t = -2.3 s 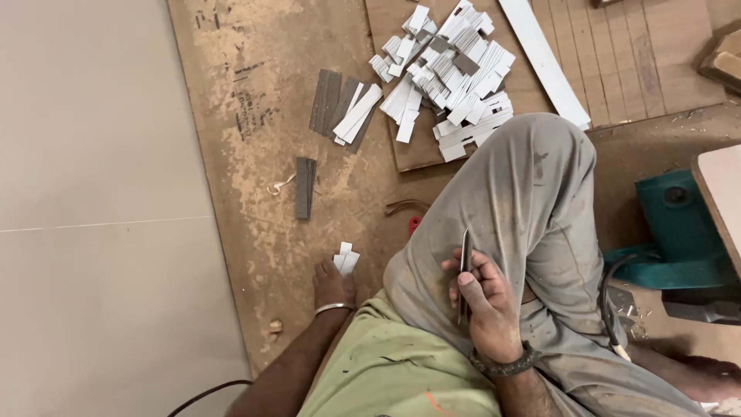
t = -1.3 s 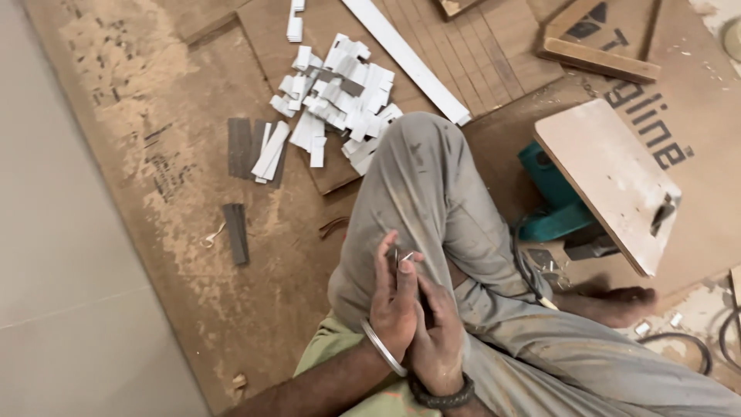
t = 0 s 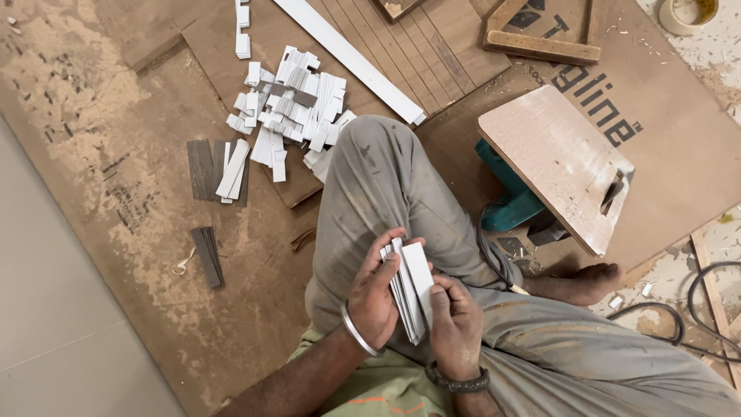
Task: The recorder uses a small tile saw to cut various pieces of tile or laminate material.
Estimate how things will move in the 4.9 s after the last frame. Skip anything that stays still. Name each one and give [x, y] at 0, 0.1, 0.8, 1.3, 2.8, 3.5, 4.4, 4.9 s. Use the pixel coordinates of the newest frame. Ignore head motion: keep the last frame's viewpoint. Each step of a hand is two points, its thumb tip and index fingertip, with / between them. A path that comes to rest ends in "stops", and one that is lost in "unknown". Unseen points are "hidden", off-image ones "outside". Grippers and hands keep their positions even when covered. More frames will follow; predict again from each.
stack of laminate strips: [406, 290] [405, 290] [409, 300] [365, 265] [380, 256] [378, 231] [381, 253] [374, 254]
bunch of white laminate strips: [233, 169] [233, 169] [233, 169] [233, 169] [246, 195] [331, 240] [363, 257] [362, 250]
left hand: [392, 253]/[403, 230] [391, 253]/[400, 232] [403, 235]/[411, 260] [365, 236]/[379, 257] [243, 201]/[249, 196] [330, 250]/[332, 245] [366, 274]/[364, 273] [373, 277]/[373, 277]
right hand: [437, 288]/[427, 281] [444, 284]/[433, 279] [447, 323]/[428, 291] [379, 299]/[372, 264] [381, 282]/[377, 266] [366, 261]/[367, 241] [374, 280]/[381, 253] [383, 280]/[387, 250]

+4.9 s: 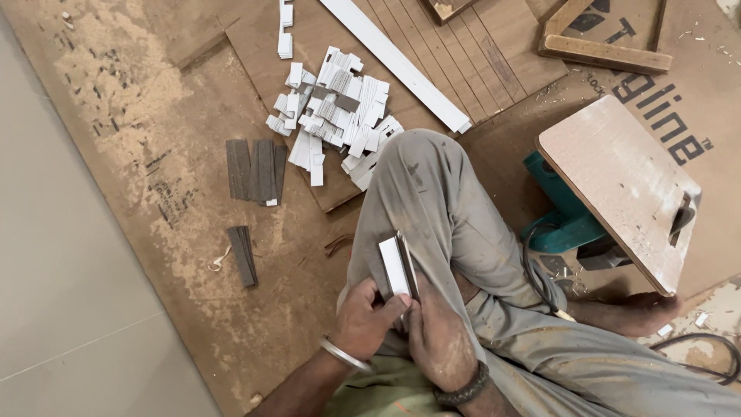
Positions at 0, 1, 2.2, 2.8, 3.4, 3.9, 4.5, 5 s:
stack of laminate strips: [405, 273] [418, 273] [567, 253] [549, 226] [516, 242] [410, 231] [400, 224] [395, 230]
left hand: [403, 297]/[402, 297] [386, 276]/[394, 271] [589, 270]/[582, 185] [580, 240]/[571, 167] [525, 175]/[527, 179] [415, 191]/[420, 195] [313, 156]/[304, 142] [284, 180]/[262, 170]
right hand: [415, 304]/[419, 271] [430, 300]/[418, 303] [554, 286]/[546, 251] [548, 267]/[547, 231] [596, 314]/[566, 240] [419, 279]/[423, 241] [405, 255]/[407, 235] [401, 257]/[401, 238]

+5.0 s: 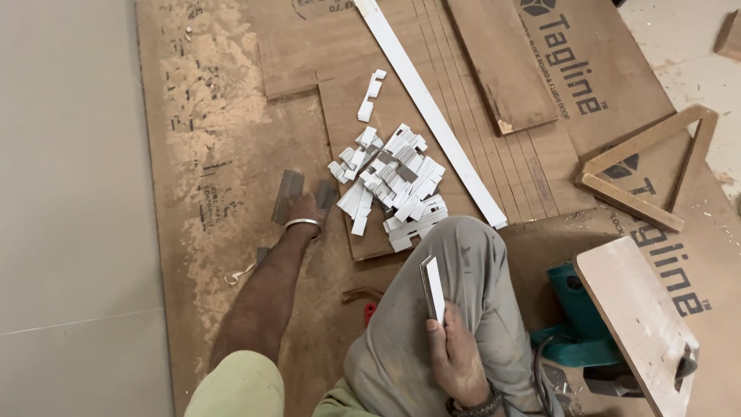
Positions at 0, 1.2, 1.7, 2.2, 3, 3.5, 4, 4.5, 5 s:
few grey and white laminate strips: hidden [312, 201] [311, 217] [310, 216] [306, 201] stops
left hand: [324, 211]/[308, 195] [316, 212]/[308, 209] [303, 212]/[299, 204] [297, 219]/[298, 212] [313, 211]/[299, 208] [314, 213]/[302, 208] [312, 214]/[303, 207] [305, 215]/[300, 206] [306, 215]/[304, 195]

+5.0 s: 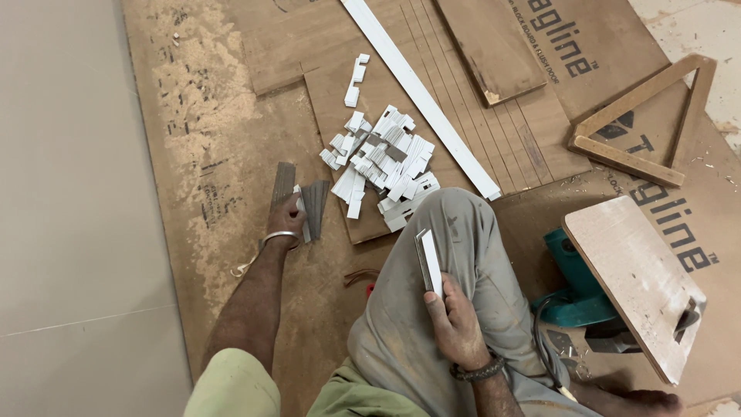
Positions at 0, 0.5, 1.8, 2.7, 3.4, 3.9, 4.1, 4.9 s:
stack of laminate strips: [430, 264] [428, 265] [469, 281] [453, 287] [423, 296] [425, 284] stops
few grey and white laminate strips: [298, 200] [292, 212] [435, 284] hidden hidden hidden hidden hidden
fanned grey laminate strips: [314, 207] [314, 207] [314, 207] [314, 207] [314, 207] [314, 207] [314, 207] [326, 199]
left hand: [303, 212]/[299, 192] [298, 211]/[298, 201] [428, 254]/[457, 258] [444, 275]/[462, 266] [429, 290]/[430, 259] [359, 224]/[350, 228] [317, 207]/[287, 207] [327, 209]/[310, 205]
right hand: [428, 291]/[426, 280] [428, 292]/[426, 278] [461, 311]/[445, 302] [450, 318]/[462, 285] [424, 323]/[423, 307] [430, 301]/[414, 314] stops

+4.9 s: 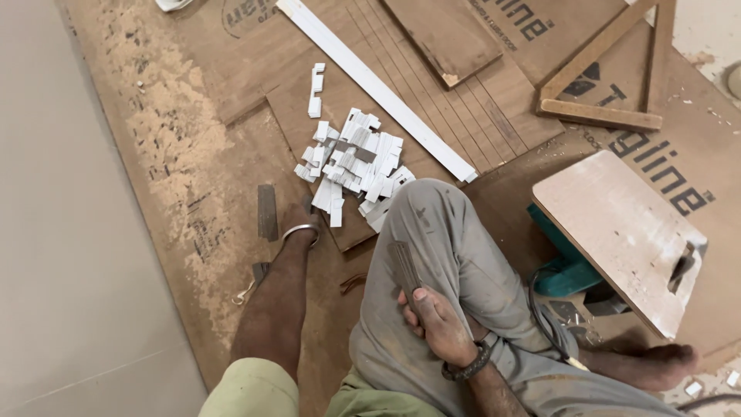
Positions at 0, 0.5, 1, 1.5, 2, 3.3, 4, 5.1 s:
stack of laminate strips: [408, 276] [412, 272] [428, 289] [422, 302] [424, 308] [416, 307] [417, 283] [427, 282]
fanned grey laminate strips: [306, 206] [387, 273] hidden hidden hidden hidden hidden hidden
thick stack of grey laminate strips: [259, 272] [259, 272] [259, 272] [259, 272] [259, 272] [307, 291] [365, 320] [365, 323]
twisted scrap of masking tape: [243, 294] [243, 294] [243, 294] [243, 294] [243, 294] hidden [390, 313] [395, 309]
left hand: [316, 214]/[299, 213] [377, 262]/[381, 243] [430, 292]/[417, 253] [435, 291]/[434, 264] [311, 266]/[295, 256] [308, 282]/[307, 272] [361, 292]/[389, 306] [358, 300]/[385, 285]
right hand: [420, 288]/[403, 305] [422, 289]/[408, 297] [430, 310]/[416, 292] [423, 326]/[406, 315] [424, 324]/[407, 330] [418, 317]/[397, 325] [412, 299]/[394, 303] [428, 289]/[402, 295]

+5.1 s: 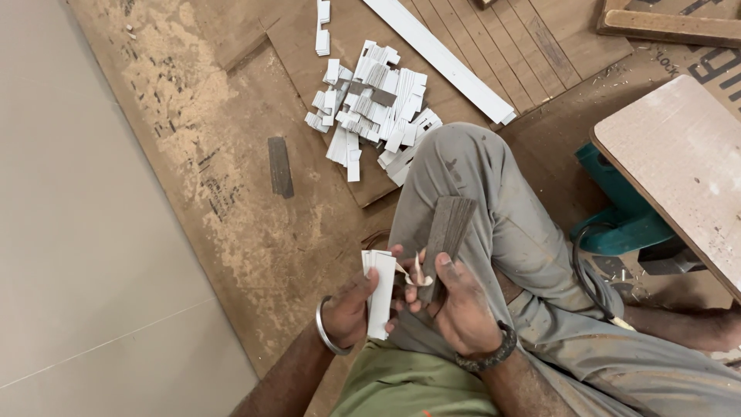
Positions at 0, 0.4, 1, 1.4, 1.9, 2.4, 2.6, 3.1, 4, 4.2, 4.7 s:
stack of laminate strips: [446, 247] [467, 253] [347, 307] [370, 281] [498, 308] [604, 397] [586, 403] [606, 415] [593, 387] [598, 388] [590, 376]
thick stack of grey laminate strips: [379, 293] [276, 246] [289, 187] [286, 193] [449, 310] [554, 377] [626, 368] [623, 397] hidden hidden hidden
thin stack of grey laminate strips: [280, 167] [280, 167] [286, 170] [279, 167] [483, 282] [621, 377] hidden hidden hidden hidden hidden
twisted scrap of masking tape: [415, 273] [430, 285] [312, 335] [312, 335] [312, 335] hidden hidden hidden hidden hidden hidden
left hand: [370, 268]/[400, 251] [280, 220]/[292, 228] [302, 186]/[282, 186] [294, 180]/[289, 192] [473, 314]/[477, 303] [573, 404]/[558, 402] [639, 393]/[628, 335] [632, 415]/[633, 387] [600, 372]/[596, 362] [604, 373]/[602, 359] [626, 393]/[607, 365]
right hand: [447, 255]/[419, 261] [459, 270]/[435, 273] [357, 326]/[363, 322] [369, 298]/[356, 305] [499, 326]/[475, 302] outside/[580, 388] outside/[563, 400] outside/[586, 380] [570, 400]/[591, 367] [564, 403]/[591, 368] [548, 392]/[562, 365]

